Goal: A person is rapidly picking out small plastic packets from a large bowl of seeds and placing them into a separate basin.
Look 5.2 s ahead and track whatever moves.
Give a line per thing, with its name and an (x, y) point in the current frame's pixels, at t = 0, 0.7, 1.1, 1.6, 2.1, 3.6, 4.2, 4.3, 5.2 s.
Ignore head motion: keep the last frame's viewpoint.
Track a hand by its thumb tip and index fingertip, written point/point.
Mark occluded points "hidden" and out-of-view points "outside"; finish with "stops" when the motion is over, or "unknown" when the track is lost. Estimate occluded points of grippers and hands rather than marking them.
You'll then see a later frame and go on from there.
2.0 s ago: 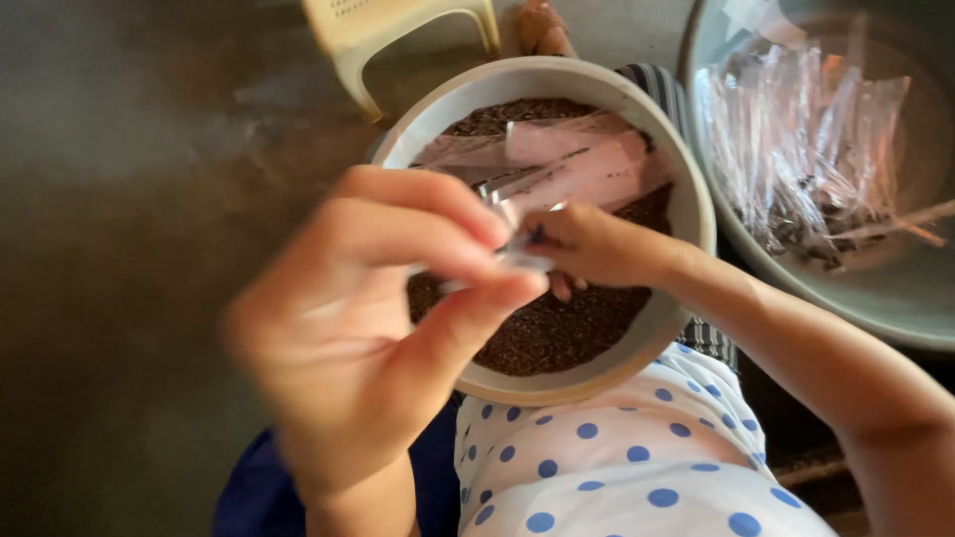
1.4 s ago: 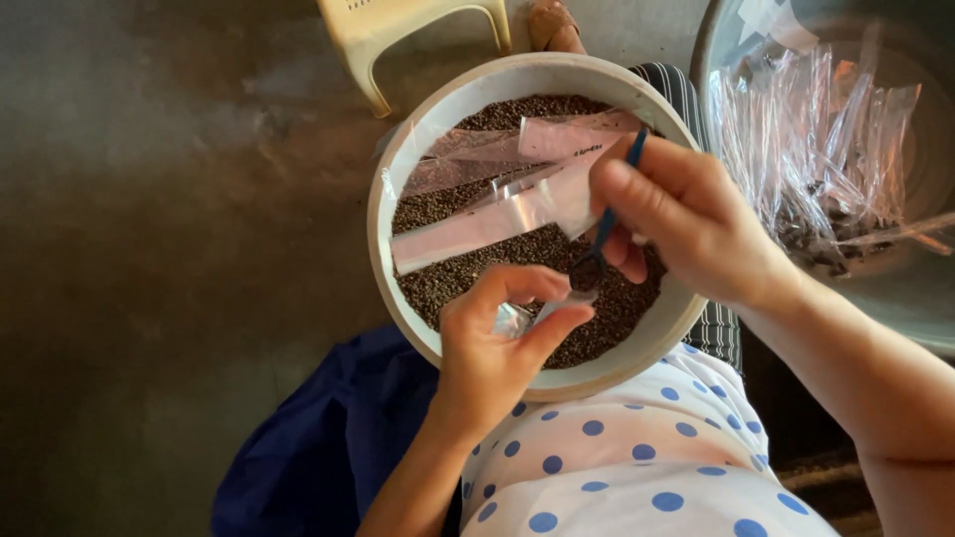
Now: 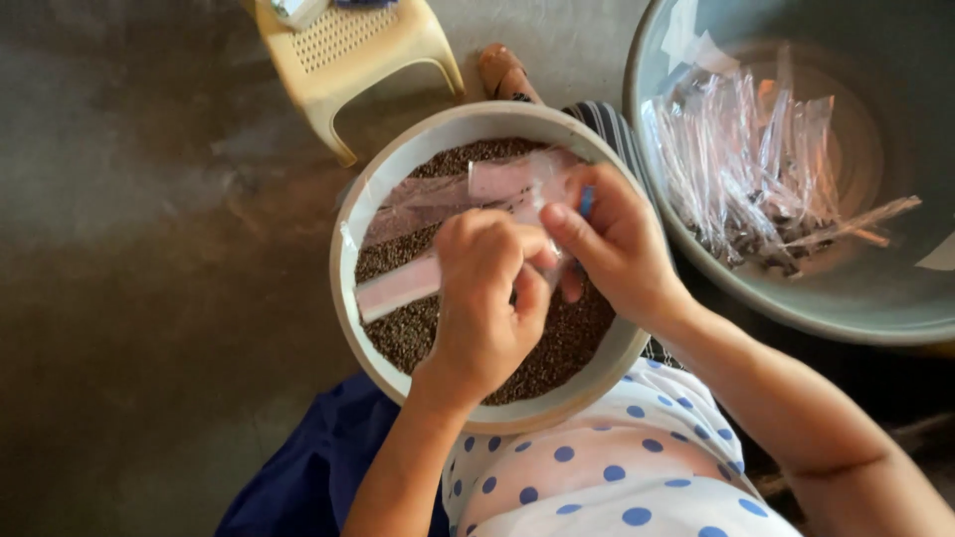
small blue plastic spoon: (586, 204) (611, 232) (753, 185) (636, 230) (647, 221) (717, 156) (604, 257) (616, 228) hidden
narrow clear plastic packet: (549, 231) (546, 251) (678, 136) hidden hidden hidden hidden hidden hidden
narrow clear plastic packet: hidden hidden hidden (583, 209) (397, 320) (557, 259) (540, 286) (545, 245) hidden
left hand: (523, 254)/(552, 264) (557, 252)/(554, 248) (532, 158)/(528, 132) (582, 214)/(586, 202) (451, 335)/(343, 301) (531, 259)/(557, 269) (548, 254)/(544, 256) (578, 276)/(550, 244) (592, 207)/(595, 202)
right hand: (558, 210)/(567, 201) (568, 229)/(554, 195) (734, 180)/(718, 175) (650, 203)/(626, 167) (539, 312)/(515, 315) (566, 211)/(558, 217) (555, 268)/(559, 293) (561, 239)/(569, 203) (721, 162)/(705, 174)

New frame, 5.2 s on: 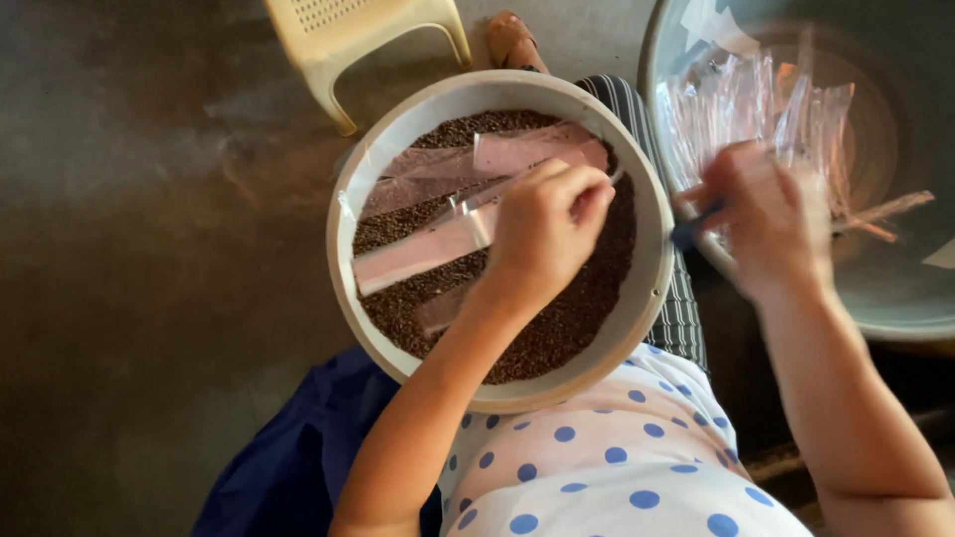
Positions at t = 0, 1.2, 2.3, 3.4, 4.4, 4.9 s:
small blue plastic spoon: hidden hidden (582, 232) (797, 163) (544, 237) (629, 181)
narrow clear plastic packet: (597, 182) (529, 249) (532, 228) (787, 128) hidden hidden
narrow clear plastic packet: hidden hidden hidden hidden (478, 314) (455, 271)
left hand: (601, 195)/(605, 190) (558, 254)/(522, 229) (525, 209)/(533, 197) (573, 211)/(585, 190) (522, 316)/(491, 306) (471, 249)/(447, 223)
right hand: (735, 155)/(717, 166) (659, 148)/(643, 198) (534, 255)/(541, 246) (769, 168)/(801, 135) (540, 207)/(535, 238) (555, 258)/(514, 247)

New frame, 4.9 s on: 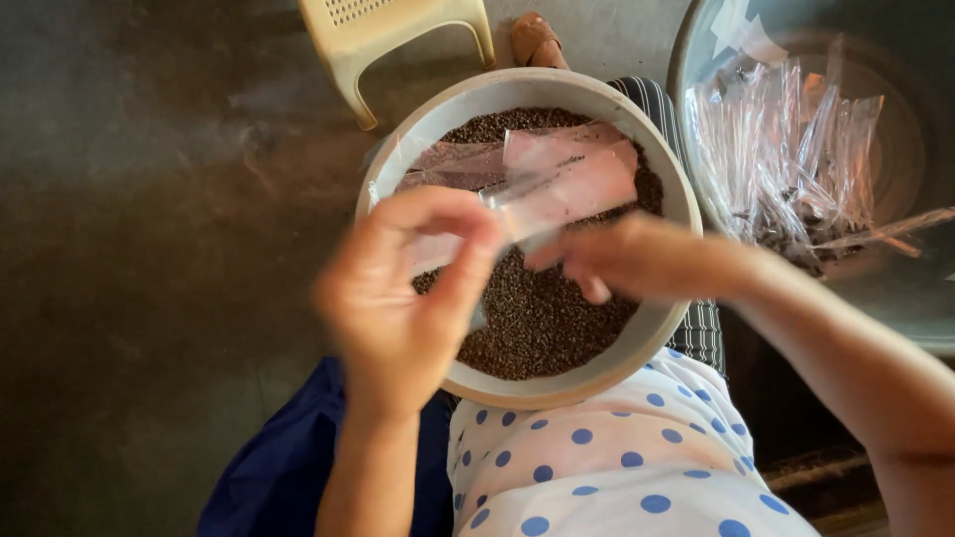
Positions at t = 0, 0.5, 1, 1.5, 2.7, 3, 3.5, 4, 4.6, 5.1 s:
small blue plastic spoon: (656, 181) (803, 94) (609, 203) (629, 272) (589, 197) (533, 226) (607, 216) (614, 197) (621, 178) (636, 235)
narrow clear plastic packet: (485, 261) (587, 204) (580, 239) (567, 292) hidden hidden hidden hidden hidden hidden
narrow clear plastic packet: hidden hidden hidden hidden (542, 236) (482, 298) (542, 306) (597, 299) (594, 233) (564, 265)
left hand: (501, 240)/(479, 213) (535, 227)/(553, 242) (556, 244)/(589, 247) (581, 281)/(572, 266) (573, 165)/(576, 142) (545, 304)/(466, 278) (584, 313)/(550, 282) (615, 281)/(599, 205) (557, 243)/(592, 231) (566, 236)/(557, 238)
right hand: (576, 256)/(535, 244) (737, 115)/(735, 136) (585, 208)/(597, 213) (582, 291)/(591, 299) (576, 196)/(563, 151) (530, 254)/(510, 246) (609, 180)/(600, 210) (627, 204)/(631, 204) (602, 194)/(595, 179) (599, 228)/(599, 254)

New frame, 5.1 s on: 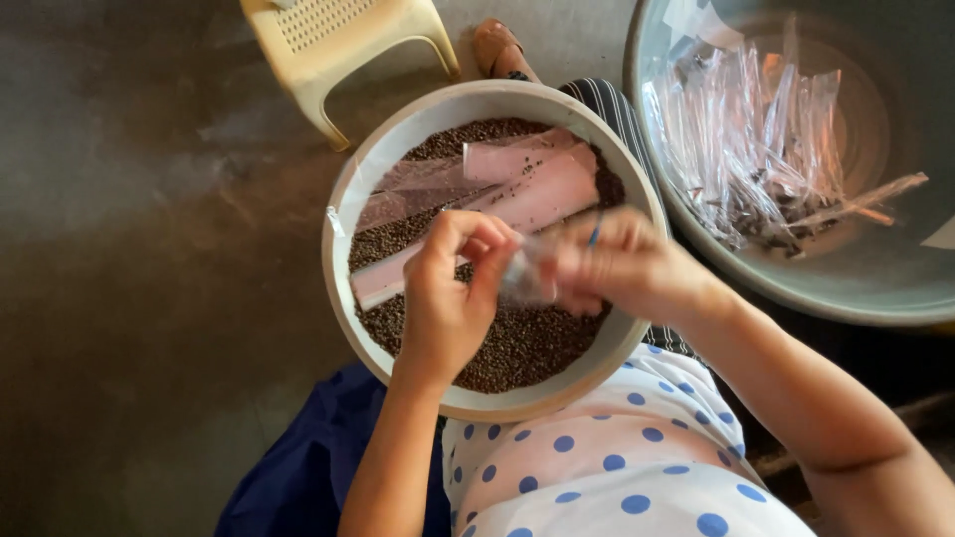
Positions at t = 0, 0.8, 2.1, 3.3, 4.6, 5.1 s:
small blue plastic spoon: (594, 236) hidden (566, 218) (564, 205) (778, 174) (744, 175)
narrow clear plastic packet: (525, 272) (774, 127) hidden hidden hidden hidden
narrow clear plastic packet: hidden hidden (515, 318) (540, 221) (777, 130) hidden
left hand: (523, 243)/(513, 246) (575, 206)/(580, 196) (538, 303)/(498, 266) (512, 243)/(544, 227) (592, 179)/(595, 164) (563, 203)/(568, 175)
right hand: (557, 232)/(560, 257) (771, 171)/(781, 159) (552, 220)/(549, 228) (539, 200)/(548, 196) (763, 183)/(774, 174) (550, 233)/(530, 199)

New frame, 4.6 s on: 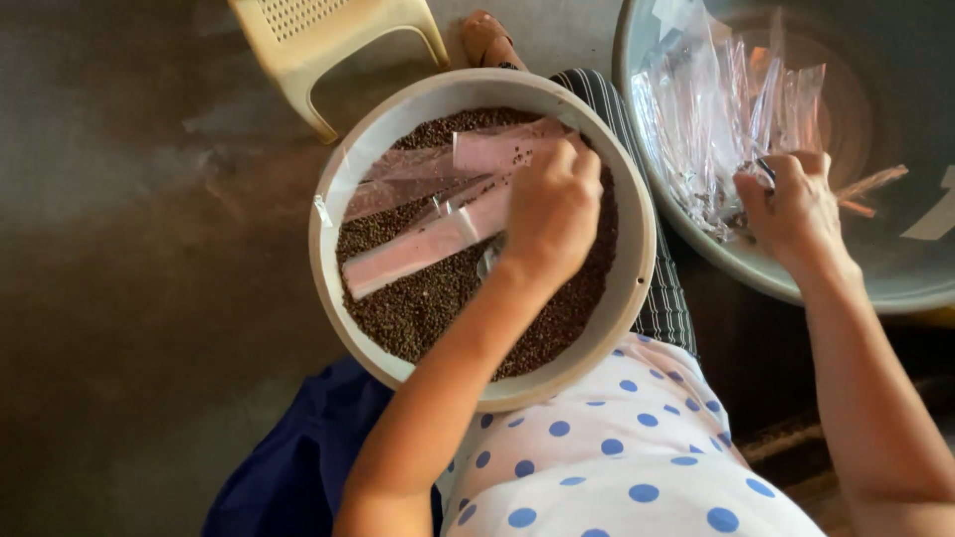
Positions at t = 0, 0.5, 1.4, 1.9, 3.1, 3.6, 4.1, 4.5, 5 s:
small blue plastic spoon: (766, 170) (733, 170) (612, 170) (695, 136) (561, 226) (625, 262) (738, 164) (672, 183) (558, 216)
narrow clear plastic packet: hidden (560, 177) (503, 273) (548, 206) (519, 264) (495, 174) (806, 109) (812, 159) (812, 159)
narrow clear plastic packet: hidden hidden hidden hidden hidden hidden (550, 195) (406, 268) (498, 317)
left hand: (583, 175)/(586, 160) (555, 194)/(559, 166) (557, 270)/(520, 237) (501, 224)/(519, 231) (526, 246)/(522, 241) (386, 92)/(378, 76) (566, 193)/(567, 184) (447, 293)/(376, 277) (531, 325)/(501, 306)
right hand: (750, 179)/(761, 170) (542, 227)/(522, 194) (628, 158)/(599, 178) (640, 159)/(645, 157) (526, 247)/(533, 259) (597, 254)/(586, 249) (754, 137)/(722, 159) (494, 277)/(480, 277) (549, 187)/(542, 215)

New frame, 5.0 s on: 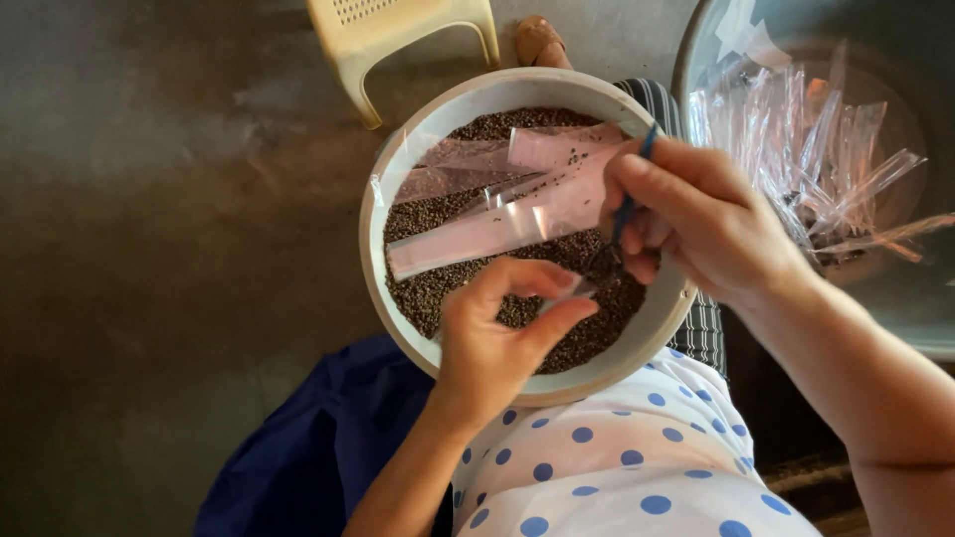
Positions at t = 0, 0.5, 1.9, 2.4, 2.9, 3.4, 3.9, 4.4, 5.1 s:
small blue plastic spoon: (627, 206) hidden hidden hidden hidden (555, 244) hidden hidden (641, 224)
narrow clear plastic packet: (555, 300) (581, 234) (590, 262) (804, 146) hidden hidden hidden hidden hidden
narrow clear plastic packet: hidden hidden hidden hidden (595, 194) (516, 303) (562, 223) (568, 203) (593, 231)
left hand: (587, 312)/(560, 290) (634, 277)/(596, 173) (568, 215)/(568, 219) (650, 182)/(662, 170) (612, 194)/(620, 173) (546, 297)/(492, 281) (613, 233)/(589, 196) (523, 174)/(547, 165) (593, 229)/(595, 214)
right hand: (623, 176)/(609, 204) (616, 253)/(614, 226) (584, 241)/(588, 239) (806, 197)/(822, 182) (574, 222)/(561, 189) (546, 227)/(545, 257) (700, 164)/(678, 169) (667, 250)/(645, 243) (589, 253)/(596, 235)

